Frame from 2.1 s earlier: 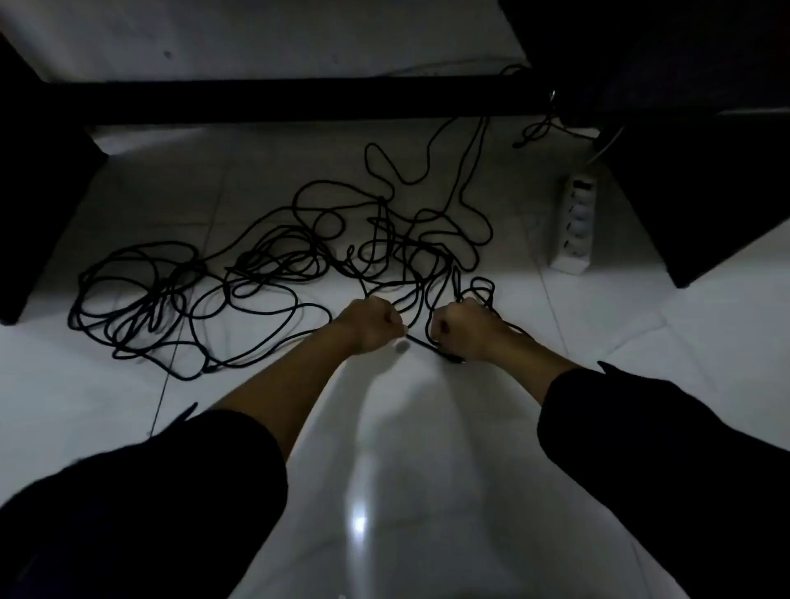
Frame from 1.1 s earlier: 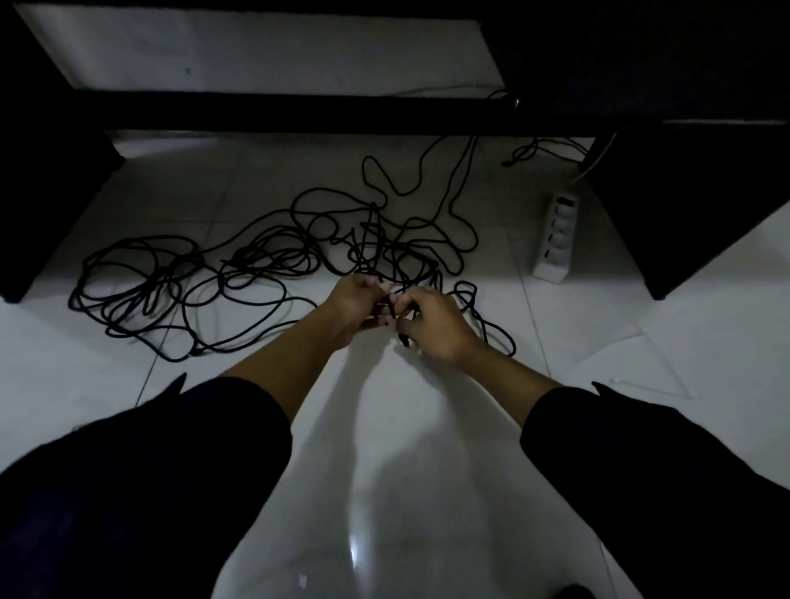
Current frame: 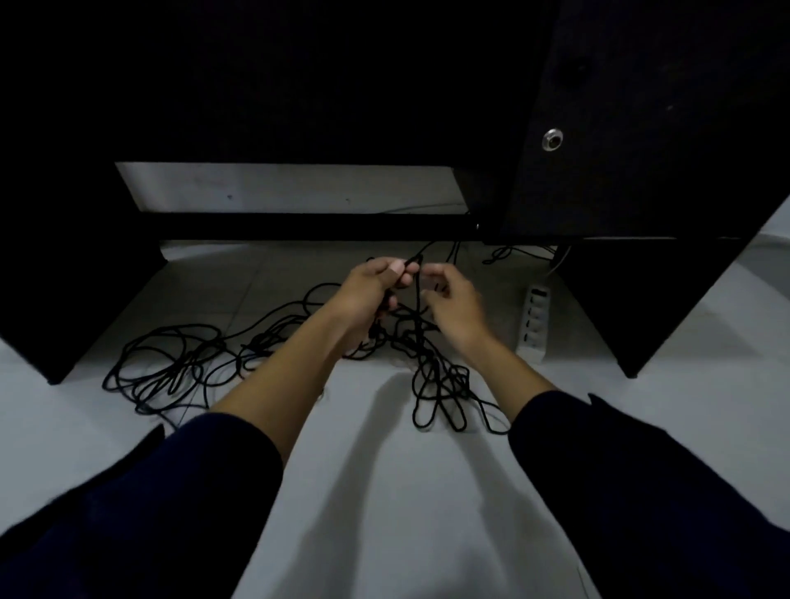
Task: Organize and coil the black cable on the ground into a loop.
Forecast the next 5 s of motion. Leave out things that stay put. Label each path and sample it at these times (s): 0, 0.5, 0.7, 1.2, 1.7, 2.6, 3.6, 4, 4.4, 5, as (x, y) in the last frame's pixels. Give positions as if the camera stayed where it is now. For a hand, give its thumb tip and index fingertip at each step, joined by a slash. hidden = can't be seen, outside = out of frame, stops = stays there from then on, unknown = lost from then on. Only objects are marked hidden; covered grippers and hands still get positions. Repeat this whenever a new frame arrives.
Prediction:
black cable: (422, 348) (422, 327) (417, 334) (431, 332) (433, 342) (423, 343) (445, 354) (443, 355) (444, 353) (447, 343)
left hand: (399, 260)/(418, 265) (400, 224)/(414, 241) (401, 227)/(421, 242) (377, 216)/(395, 224) (403, 237)/(426, 246) (387, 228)/(402, 240) (394, 242)/(403, 263) (401, 247)/(407, 269) (395, 249)/(397, 273) (394, 260)/(400, 284)
right hand: (424, 292)/(420, 270) (420, 275)/(418, 269) (409, 288)/(412, 273) (420, 244)/(409, 238) (414, 252)/(424, 236) (403, 284)/(402, 299) (394, 296)/(403, 288) (395, 289)/(409, 264) (401, 296)/(429, 291) (447, 268)/(445, 274)

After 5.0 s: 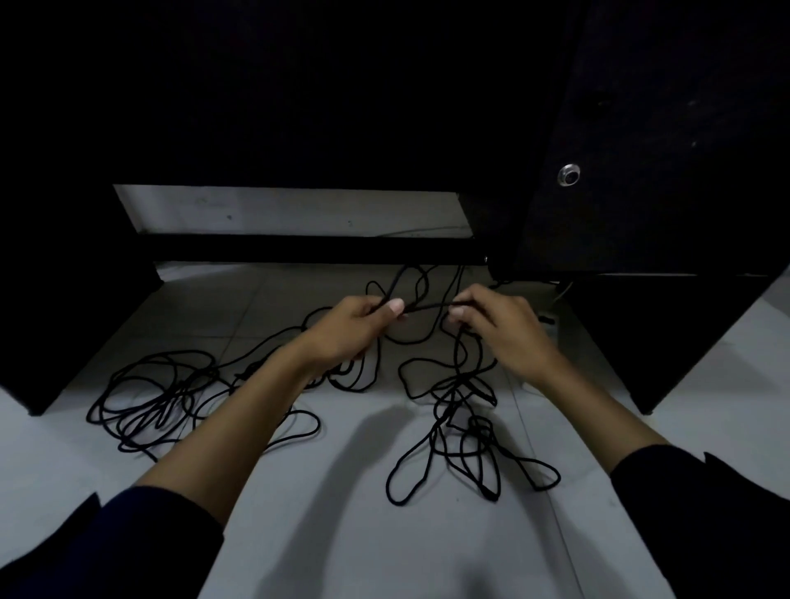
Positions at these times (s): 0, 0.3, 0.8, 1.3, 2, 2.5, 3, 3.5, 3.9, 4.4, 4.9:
black cable: (454, 389) (449, 386) (448, 381) (432, 378) (413, 417) (430, 418) (464, 419) (462, 418) (457, 419) (458, 419) (435, 403)
left hand: (398, 299)/(404, 323) (403, 296)/(404, 322) (419, 296)/(433, 316) (423, 299)/(438, 323) (374, 270)/(390, 290) (376, 268)/(388, 286) (403, 287)/(411, 311) (434, 336)/(414, 346) (428, 329)/(416, 354) (414, 294)/(404, 326) (412, 293)/(407, 329)
right hand: (455, 307)/(453, 312) (448, 274)/(445, 275) (441, 255)/(443, 263) (424, 270)/(430, 264) (424, 384)/(431, 379) (425, 346)/(421, 361) (412, 340)/(407, 333) (421, 328)/(423, 311) (426, 317)/(428, 304) (434, 313)/(447, 314) (440, 273)/(438, 277)

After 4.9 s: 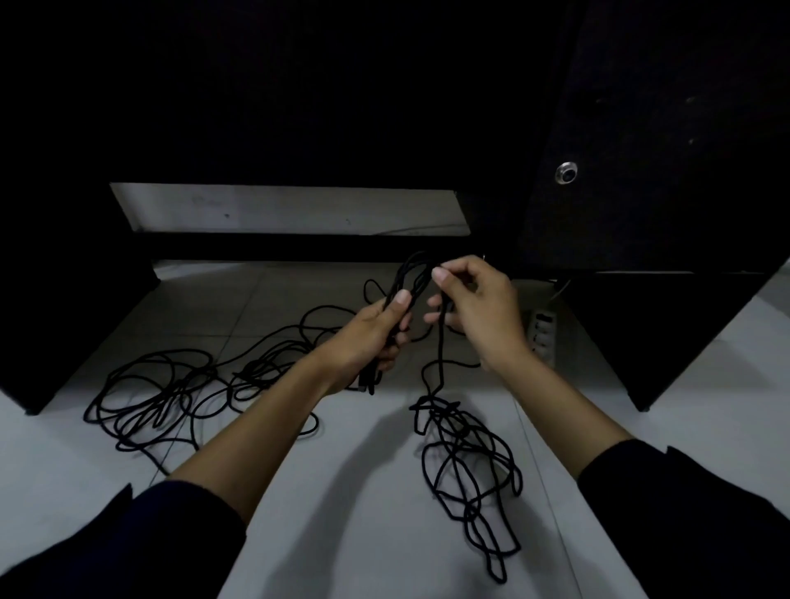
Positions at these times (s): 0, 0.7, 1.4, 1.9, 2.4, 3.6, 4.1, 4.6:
black cable: (432, 401) (430, 397) (405, 378) (395, 365) (373, 343) (393, 348) (379, 340) (380, 323)
left hand: (409, 291)/(404, 327) (415, 302)/(414, 335) (423, 293)/(424, 323) (404, 273)/(410, 301) (384, 256)/(390, 285) (421, 307)/(416, 335) (405, 292)/(400, 323) (410, 306)/(401, 324)
right hand: (437, 271)/(435, 275) (426, 256)/(421, 257) (435, 242)/(435, 239) (406, 362)/(394, 353) (428, 350)/(420, 365) (393, 360)/(431, 302) (436, 359)/(438, 358) (449, 292)/(444, 301)

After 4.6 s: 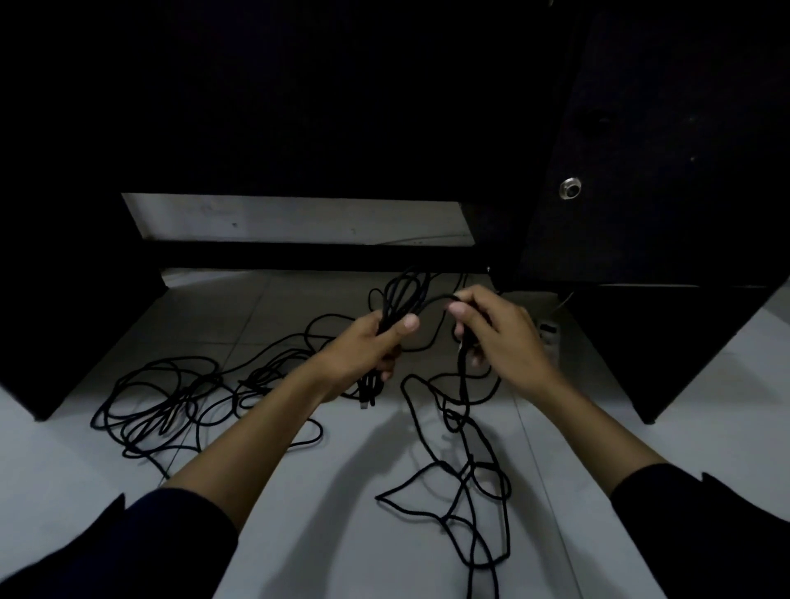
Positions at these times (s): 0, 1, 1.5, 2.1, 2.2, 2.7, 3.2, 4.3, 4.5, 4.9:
black cable: (386, 333) (411, 352) (419, 362) (409, 353) (408, 353) (402, 351) (403, 351) (401, 347) (402, 347) (388, 330)
left hand: (416, 317)/(407, 335) (439, 324)/(431, 357) (442, 319)/(435, 356) (431, 303)/(435, 331) (427, 302)/(430, 329) (419, 299)/(428, 332) (433, 311)/(427, 348) (420, 300)/(431, 321) (425, 303)/(443, 321) (395, 282)/(408, 291)
right hand: (455, 304)/(450, 312) (437, 275)/(446, 260) (433, 264)/(442, 238) (443, 260)/(436, 246) (437, 277)/(433, 265) (445, 301)/(439, 303) (441, 294)/(452, 289) (448, 295)/(438, 300) (448, 292)/(438, 297) (446, 309)/(448, 324)

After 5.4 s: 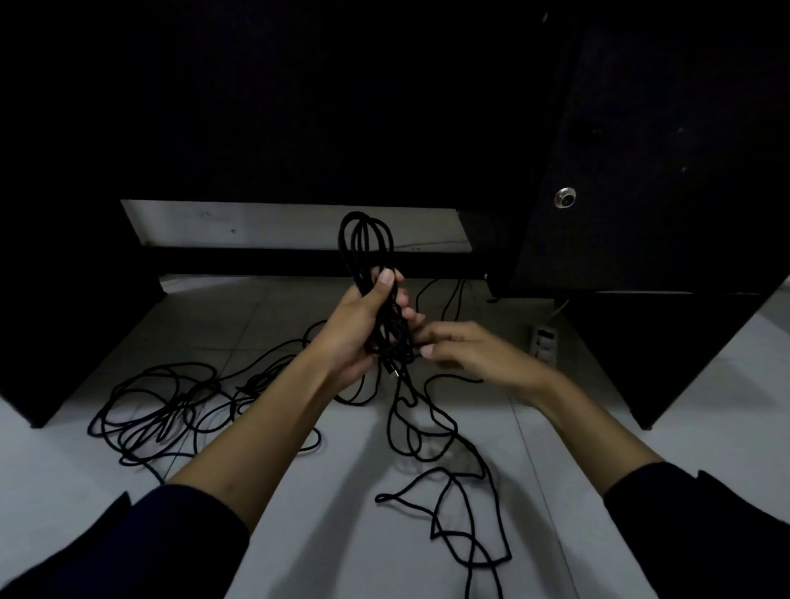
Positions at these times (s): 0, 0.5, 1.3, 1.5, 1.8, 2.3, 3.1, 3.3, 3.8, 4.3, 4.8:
black cable: (388, 321) (398, 323) (371, 315) (359, 316) (346, 315) (364, 316) (396, 316) (382, 307) (367, 310) (377, 318) (362, 324)
left hand: (395, 273)/(407, 282) (409, 273)/(422, 285) (383, 258)/(393, 271) (370, 258)/(380, 271) (352, 255)/(363, 267) (376, 257)/(385, 269) (418, 277)/(430, 292) (400, 252)/(413, 267) (379, 248)/(390, 260) (392, 265)/(401, 277) (380, 280)/(390, 293)
right hand: (422, 351)/(402, 341) (420, 345)/(415, 344) (441, 367)/(436, 326) (429, 401)/(433, 365) (442, 355)/(446, 366) (433, 331)/(422, 334) (431, 338)/(420, 345) (447, 371)/(424, 359) (423, 355)/(411, 327) (443, 330)/(448, 340) (453, 360)/(468, 380)

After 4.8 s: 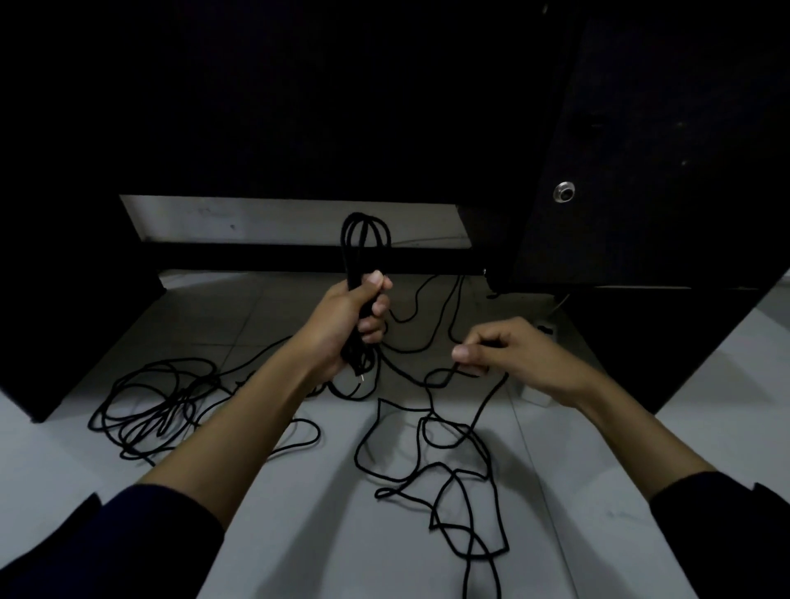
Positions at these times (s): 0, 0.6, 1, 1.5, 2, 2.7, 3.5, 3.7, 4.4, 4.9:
black cable: (362, 319) (410, 350) (403, 347) (418, 346) (434, 347) (430, 353) (426, 345) (430, 346) (473, 342) (451, 343)
left hand: (380, 275)/(389, 288) (436, 306)/(454, 338) (444, 317)/(442, 350) (456, 330)/(429, 360) (475, 362)/(463, 374) (469, 350)/(448, 374) (461, 358)/(460, 358) (467, 381)/(466, 378) (415, 391)/(410, 400) (417, 352)/(416, 326)
right hand: (451, 354)/(467, 374) (407, 340)/(428, 329) (435, 340)/(442, 318) (443, 295)/(445, 286) (434, 284)/(430, 298) (433, 288)/(431, 290) (409, 306)/(391, 342) (414, 303)/(409, 335) (455, 285)/(451, 312) (424, 300)/(425, 331)

